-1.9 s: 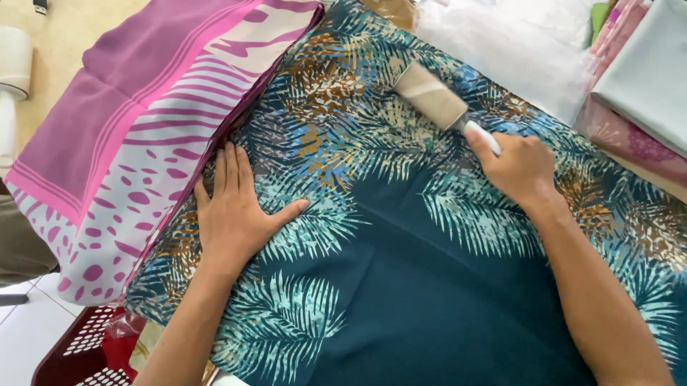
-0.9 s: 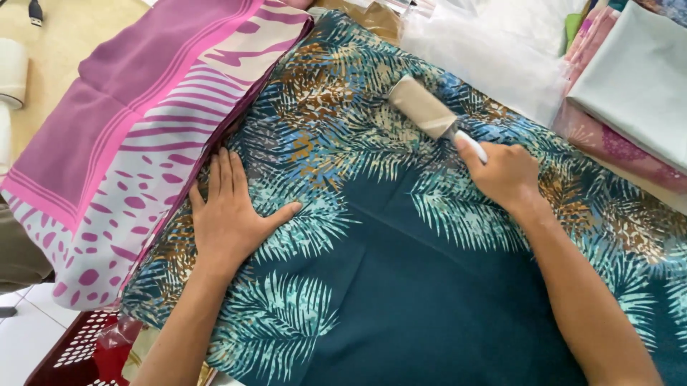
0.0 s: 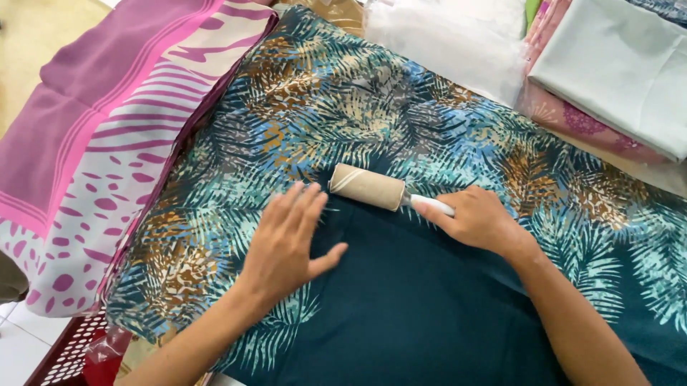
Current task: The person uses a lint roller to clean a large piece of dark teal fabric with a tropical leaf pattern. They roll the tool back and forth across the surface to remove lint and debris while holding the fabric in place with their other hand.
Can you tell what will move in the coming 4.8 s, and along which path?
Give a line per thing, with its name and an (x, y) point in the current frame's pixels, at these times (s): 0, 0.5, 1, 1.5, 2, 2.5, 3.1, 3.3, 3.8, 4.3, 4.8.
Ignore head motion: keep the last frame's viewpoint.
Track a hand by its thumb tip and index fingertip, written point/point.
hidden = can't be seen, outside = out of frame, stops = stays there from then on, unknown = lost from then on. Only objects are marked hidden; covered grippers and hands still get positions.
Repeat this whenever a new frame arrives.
lint roller with white handle: (381, 192) (412, 123) (427, 144) (435, 128) (413, 153) (457, 84) (413, 185) (445, 129) (418, 190) (453, 113) (431, 183)
left hand: (344, 241)/(322, 189) (353, 262)/(345, 206) (350, 208)/(333, 184) (380, 216)/(354, 146) (379, 221)/(353, 148) (379, 222)/(352, 149) unknown
right hand: (421, 204)/(452, 226) (442, 143)/(467, 170) (468, 167)/(482, 193) (466, 147)/(491, 175) (452, 166)/(481, 189) (476, 112)/(499, 144) (455, 193)/(479, 228) (474, 153)/(499, 190) (468, 196)/(505, 218) (484, 138)/(505, 162) (488, 201)/(496, 210)

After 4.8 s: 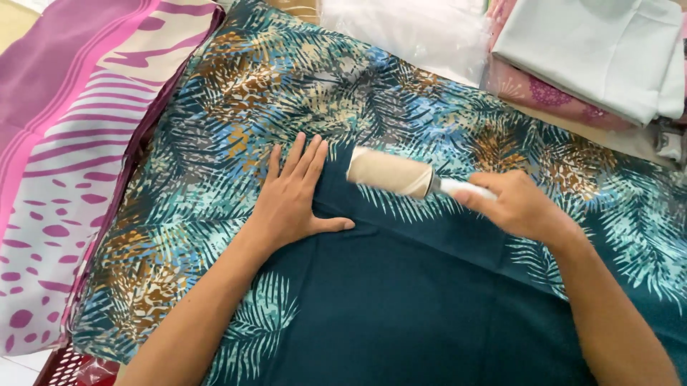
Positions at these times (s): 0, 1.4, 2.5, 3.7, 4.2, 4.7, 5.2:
lint roller with white handle: (406, 177) (445, 125) (457, 102) (433, 131) (443, 138) (438, 224) (470, 134)
left hand: (352, 223)/(322, 142) (355, 238)/(335, 153) (355, 238)/(335, 154) (376, 213)/(366, 158) (405, 245)/(377, 173) (406, 259)/(374, 175) (406, 262)/(374, 177)
right hand: (463, 193)/(472, 200) (479, 154)/(505, 178) (485, 134)/(509, 160) (470, 156)/(491, 187) (487, 167)/(511, 196) (488, 236)/(521, 255) (507, 159)/(528, 182)

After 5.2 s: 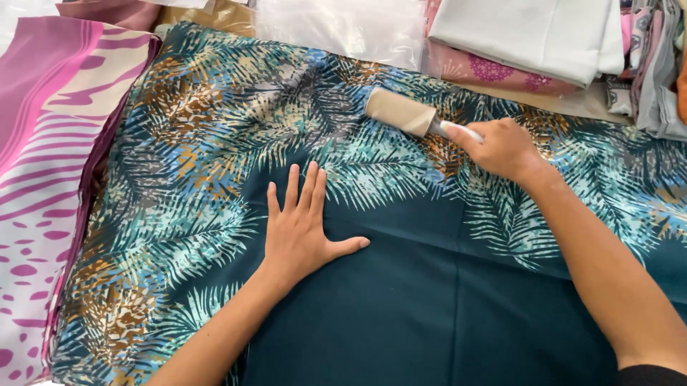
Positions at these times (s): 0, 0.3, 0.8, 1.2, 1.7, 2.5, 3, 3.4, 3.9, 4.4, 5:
lint roller with white handle: (413, 117) (427, 82) (395, 125) (400, 71) (332, 101) (377, 130) (379, 141) (407, 172) (405, 193) (443, 104) (437, 211)
left hand: (367, 246)/(323, 170) (366, 245)/(322, 170) (366, 244)/(322, 169) (360, 234)/(316, 164) (228, 81)/(197, 46) (210, 34)/(165, 16) (183, 39)/(177, 25) (317, 160)/(323, 142) (363, 237)/(352, 185) (362, 237)/(358, 187) (379, 174)/(383, 141)
right hand: (449, 135)/(475, 154) (453, 109)/(486, 131) (431, 137)/(457, 155) (428, 101)/(455, 119) (371, 109)/(402, 128) (422, 148)/(434, 165) (423, 157)/(432, 168) (459, 179)/(480, 195) (452, 199)/(484, 223) (473, 126)/(498, 156) (485, 206)/(522, 223)

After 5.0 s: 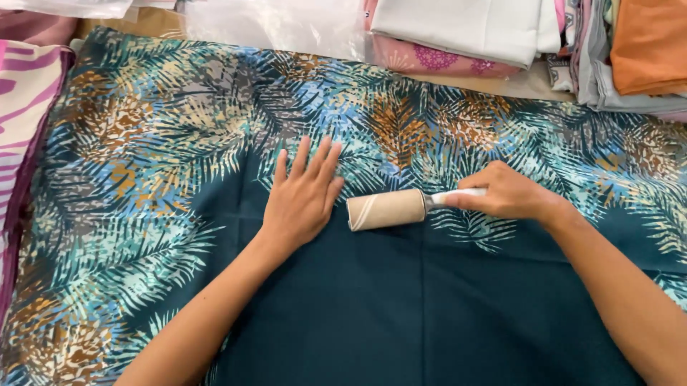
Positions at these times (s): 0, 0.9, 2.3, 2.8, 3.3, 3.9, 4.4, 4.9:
lint roller with white handle: (401, 207) (413, 93) (386, 61) (337, 56) (420, 184) (442, 118) (451, 234) (469, 153)
left hand: (338, 177)/(338, 143) (346, 184)/(346, 149) (346, 186)/(343, 150) (343, 184)/(340, 150) (341, 182)/(332, 146) (342, 195)/(339, 159) (390, 303)/(393, 249) (392, 301)/(397, 248)
right hand: (447, 198)/(484, 210) (446, 112)/(475, 130) (415, 89)/(441, 101) (372, 77)/(403, 87) (469, 183)/(474, 188) (492, 139)/(509, 149) (515, 239)/(520, 240) (519, 178)/(531, 196)

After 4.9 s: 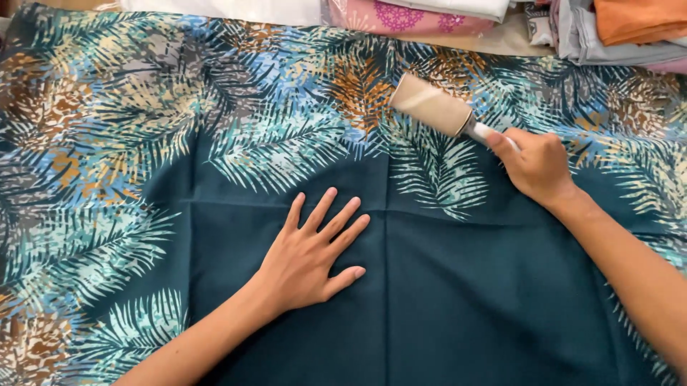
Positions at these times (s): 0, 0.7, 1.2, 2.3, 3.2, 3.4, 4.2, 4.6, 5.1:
lint roller with white handle: (444, 113) (456, 101) (457, 104) (421, 202) (438, 139) (421, 194) (425, 110) (408, 177) (421, 78)
left hand: (361, 270)/(364, 216) (379, 254)/(408, 191) (397, 221)/(401, 185) (395, 320)/(403, 258) (380, 283)/(365, 222) (383, 285)/(360, 218) stops
right hand: (495, 136)/(509, 155) (508, 126)/(514, 161) (514, 121)/(526, 171) (478, 203)/(495, 206) (494, 162)/(501, 169) (481, 195)/(485, 193) (468, 136)/(501, 137) (456, 179)/(486, 173) (467, 104)/(499, 107)

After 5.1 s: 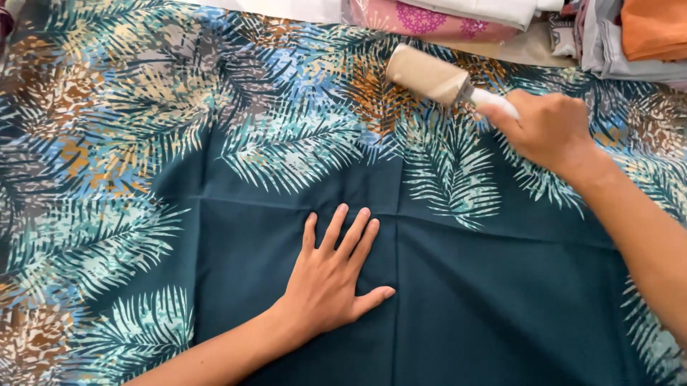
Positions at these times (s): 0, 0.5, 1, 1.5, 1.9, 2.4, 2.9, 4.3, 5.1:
lint roller with white handle: (442, 81) (425, 126) (455, 72) (452, 75) (447, 87) (433, 165) (454, 111) (455, 121) (428, 186)
left hand: (390, 289)/(372, 222) (349, 223)/(321, 165) (386, 175)/(385, 161) (385, 143)/(373, 143) (426, 264)/(433, 237) (423, 343)/(444, 275) (405, 215)/(398, 189) (382, 98)/(386, 49) (333, 133)/(321, 89)
right hand: (487, 111)/(519, 117) (474, 142)/(500, 145) (490, 106)/(517, 137) (488, 107)/(516, 136) (493, 111)/(518, 142) (487, 174)/(511, 179) (493, 139)/(523, 157) (503, 152)/(513, 167) (485, 184)/(501, 183)

